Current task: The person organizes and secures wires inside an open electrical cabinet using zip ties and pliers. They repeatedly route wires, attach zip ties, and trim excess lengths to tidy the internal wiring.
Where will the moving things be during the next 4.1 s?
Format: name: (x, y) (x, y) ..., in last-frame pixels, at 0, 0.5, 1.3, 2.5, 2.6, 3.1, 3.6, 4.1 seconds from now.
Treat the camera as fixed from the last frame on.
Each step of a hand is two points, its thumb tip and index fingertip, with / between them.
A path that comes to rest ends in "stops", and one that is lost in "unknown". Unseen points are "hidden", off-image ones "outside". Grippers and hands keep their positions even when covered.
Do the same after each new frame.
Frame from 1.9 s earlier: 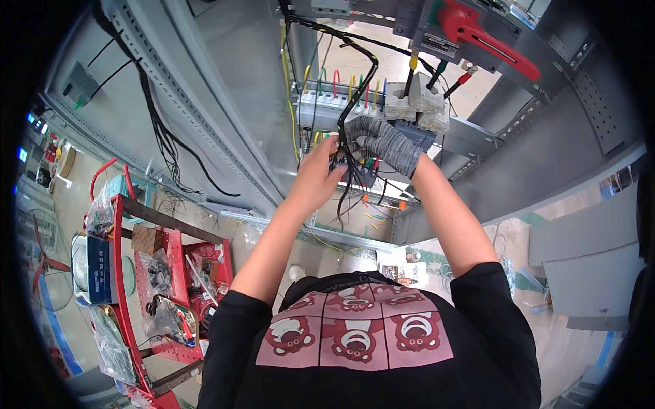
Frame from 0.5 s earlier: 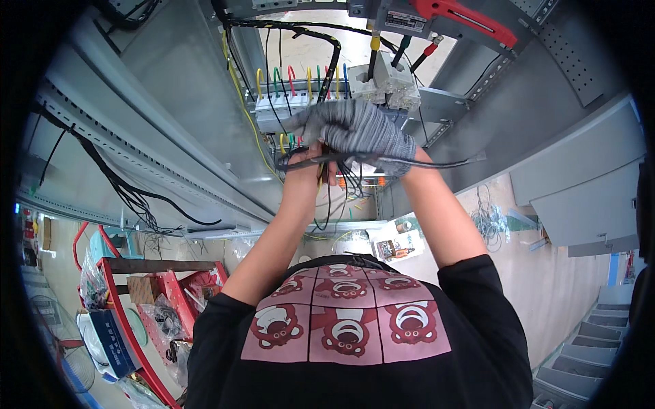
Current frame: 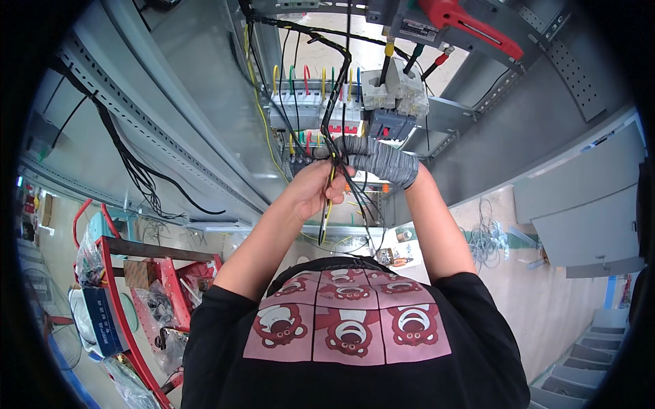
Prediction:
black and yellow wire bundle: (336, 164) (333, 149) (329, 141) (334, 145) (335, 145) (331, 141) (343, 135) (330, 118)
black spiral cable wrap: (317, 156) (338, 150) (342, 128) (335, 173) (331, 173) (271, 179) (301, 183) (362, 118)
left hand: (337, 158)/(350, 171) (325, 147)/(332, 160) (329, 153)/(322, 144) (321, 165)/(325, 146) (321, 165)/(328, 146) (312, 141)/(324, 144) (291, 137)/(293, 131) (335, 128)/(328, 125)
right hand: (344, 165)/(330, 146) (343, 164)/(337, 153) (355, 133)/(349, 123) (341, 165)/(335, 158) (341, 166)/(334, 158) (339, 147)/(328, 136) (353, 131)/(346, 117) (363, 120)/(367, 112)

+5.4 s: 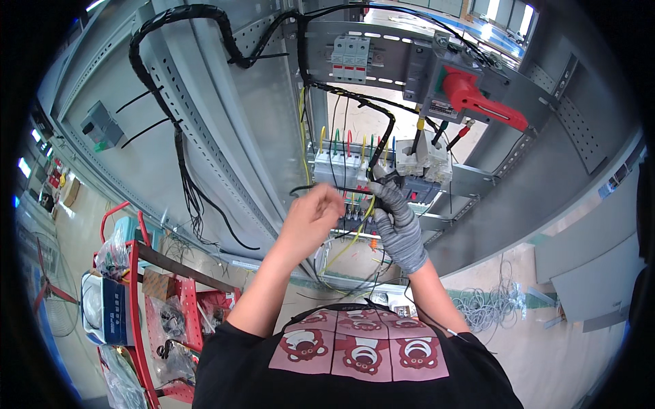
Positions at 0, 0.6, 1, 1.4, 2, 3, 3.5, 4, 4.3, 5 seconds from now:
black and yellow wire bundle: (372, 184) (371, 169) (370, 189) (367, 191) (380, 189) (368, 194) (371, 189) (370, 187) (361, 185) (393, 171)
black spiral cable wrap: (343, 189) (375, 172) (345, 215) (328, 226) (378, 189) (294, 229) (342, 210) (423, 191) (424, 187) (367, 208)
left hand: (339, 213)/(337, 200) (363, 164)/(358, 154) (325, 181)/(360, 192) (336, 178)/(367, 192) (374, 193)/(386, 207) (356, 187)/(373, 198) (343, 179)/(382, 209) (362, 201)/(367, 175) (360, 205)/(363, 183) (391, 161)/(407, 169)
right hand: (378, 211)/(376, 184) (362, 200)/(388, 168) (391, 199)/(393, 178) (384, 202)/(387, 186) (409, 195)/(412, 180) (384, 199)/(376, 187) (421, 186)/(422, 179) (442, 203)/(446, 198) (455, 206)/(455, 197) (417, 194)/(413, 185)

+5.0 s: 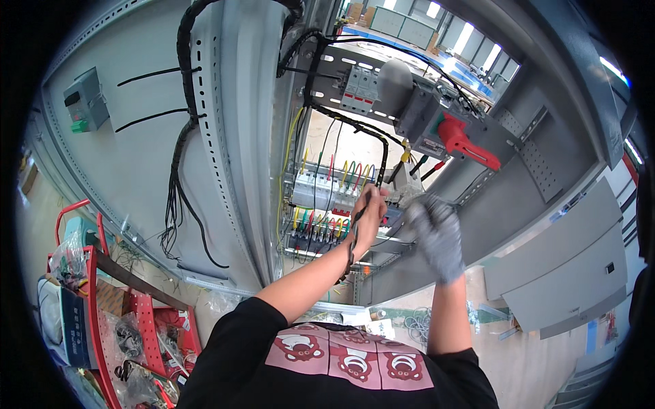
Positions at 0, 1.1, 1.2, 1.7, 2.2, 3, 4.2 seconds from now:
black and yellow wire bundle: (374, 196) (373, 210) (367, 211) (342, 208) (356, 217) (352, 205) (352, 220)
black spiral cable wrap: (356, 230) (322, 279) (304, 289) (439, 217) (291, 256) (296, 183) (306, 214)
left hand: (374, 188)/(385, 196) (367, 193)/(381, 217) (362, 193)/(376, 217) (350, 212)/(341, 191) (356, 198)/(375, 212) (345, 192)/(354, 192) (343, 195)/(372, 218)
right hand: (403, 218)/(399, 211) (331, 238)/(326, 237) (344, 235)/(339, 233) (488, 207)/(492, 199) (375, 212)/(366, 206) (345, 226)/(342, 218) (384, 208)/(378, 203)

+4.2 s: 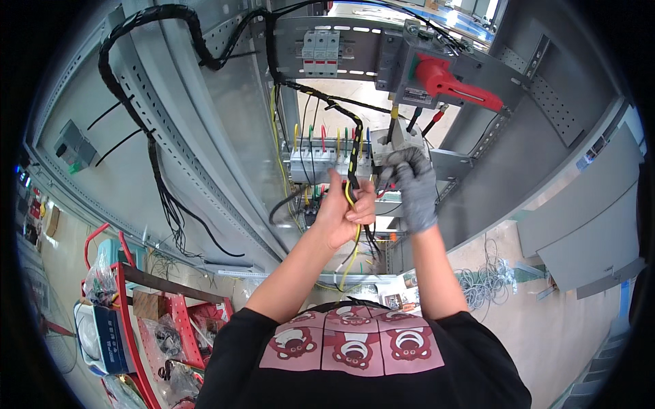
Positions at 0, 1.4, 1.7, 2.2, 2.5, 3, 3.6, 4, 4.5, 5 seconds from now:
black and yellow wire bundle: (350, 190) (346, 185) (338, 186) (349, 182) (355, 180) (335, 177) (354, 183) (344, 184) (357, 165) (351, 184)
black spiral cable wrap: (302, 191) (358, 150) (422, 173) (349, 172) (330, 177) (418, 171) (339, 194) (347, 177) (391, 115) (348, 166)
left hand: (337, 166)/(370, 186) (337, 166)/(370, 192) (353, 184)/(349, 181) (333, 170)/(361, 175) (356, 168)/(365, 178) (353, 180)/(338, 157) (352, 165)/(372, 183) (351, 172)/(365, 189) (373, 175)/(361, 160) (335, 166)/(371, 178)
right hand: (384, 173)/(377, 169) (340, 237)/(331, 230) (451, 172)/(452, 169) (327, 218)/(309, 204) (346, 207)/(338, 202) (461, 180)/(461, 177) (375, 187)/(368, 180) (375, 218)/(373, 215) (365, 207)/(361, 190) (368, 185)/(361, 172)

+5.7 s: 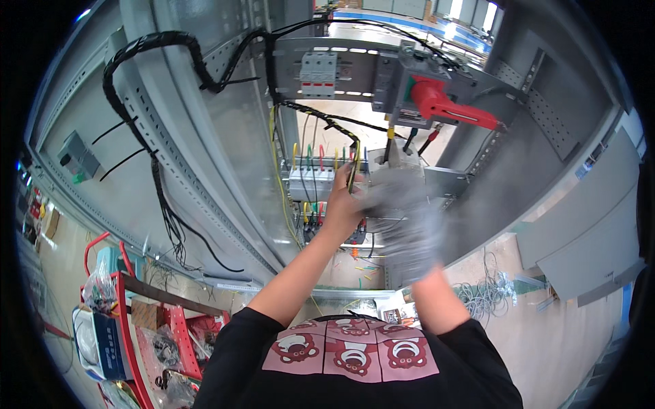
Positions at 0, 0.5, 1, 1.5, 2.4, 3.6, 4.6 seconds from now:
black and yellow wire bundle: (351, 182) (352, 189) (344, 196) (342, 192) (352, 175) (381, 192) (358, 171)
black spiral cable wrap: (486, 97) (328, 206) (327, 231) (321, 199) (424, 123) (381, 194) (436, 186)
left hand: (366, 189)/(351, 168) (327, 176)/(366, 177) (312, 186)/(350, 197) (248, 232)/(247, 194) (365, 202)/(353, 181) (380, 200)/(398, 209) (366, 187)/(347, 173)
right hand: (367, 215)/(363, 205) (343, 243)/(333, 238) (332, 184)/(328, 179) (378, 183)/(379, 181) (501, 196)/(503, 180) (400, 178)/(390, 182) (441, 198)/(434, 195)

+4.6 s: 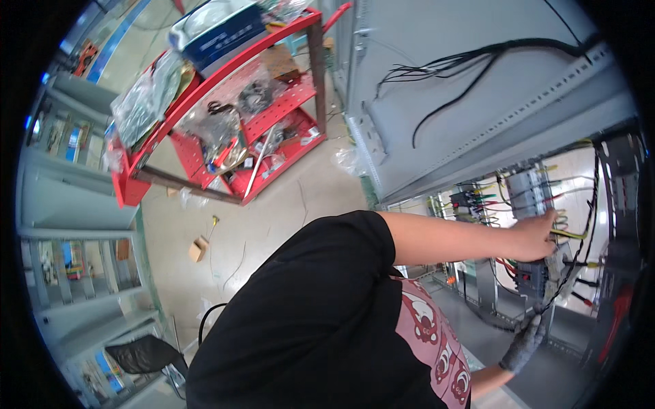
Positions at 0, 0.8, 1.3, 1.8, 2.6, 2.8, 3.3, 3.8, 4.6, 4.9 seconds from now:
black and yellow wire bundle: (558, 232) (540, 228) (546, 218) (559, 220) (531, 207) (543, 210) (544, 203) (532, 201) stops
black spiral cable wrap: (548, 305) (487, 187) (509, 202) (540, 299) (553, 206) (552, 238) (553, 212) (531, 258) (455, 337) (446, 354)
left hand: (549, 246)/(551, 220) (551, 213)/(550, 234) (554, 223)/(548, 224) (574, 218)/(566, 227) (533, 195)/(531, 196) (556, 199)/(556, 205) (547, 201)/(546, 198) (533, 247)/(536, 243) (417, 235)/(411, 237) (423, 217)/(436, 212)
right hand: (541, 314)/(538, 304) (554, 227)/(555, 214) (576, 243)/(585, 240) (461, 406)/(468, 390) (559, 202)/(562, 194) (574, 230)/(577, 230) (522, 243)/(531, 239) (567, 224)/(570, 216) outside outside

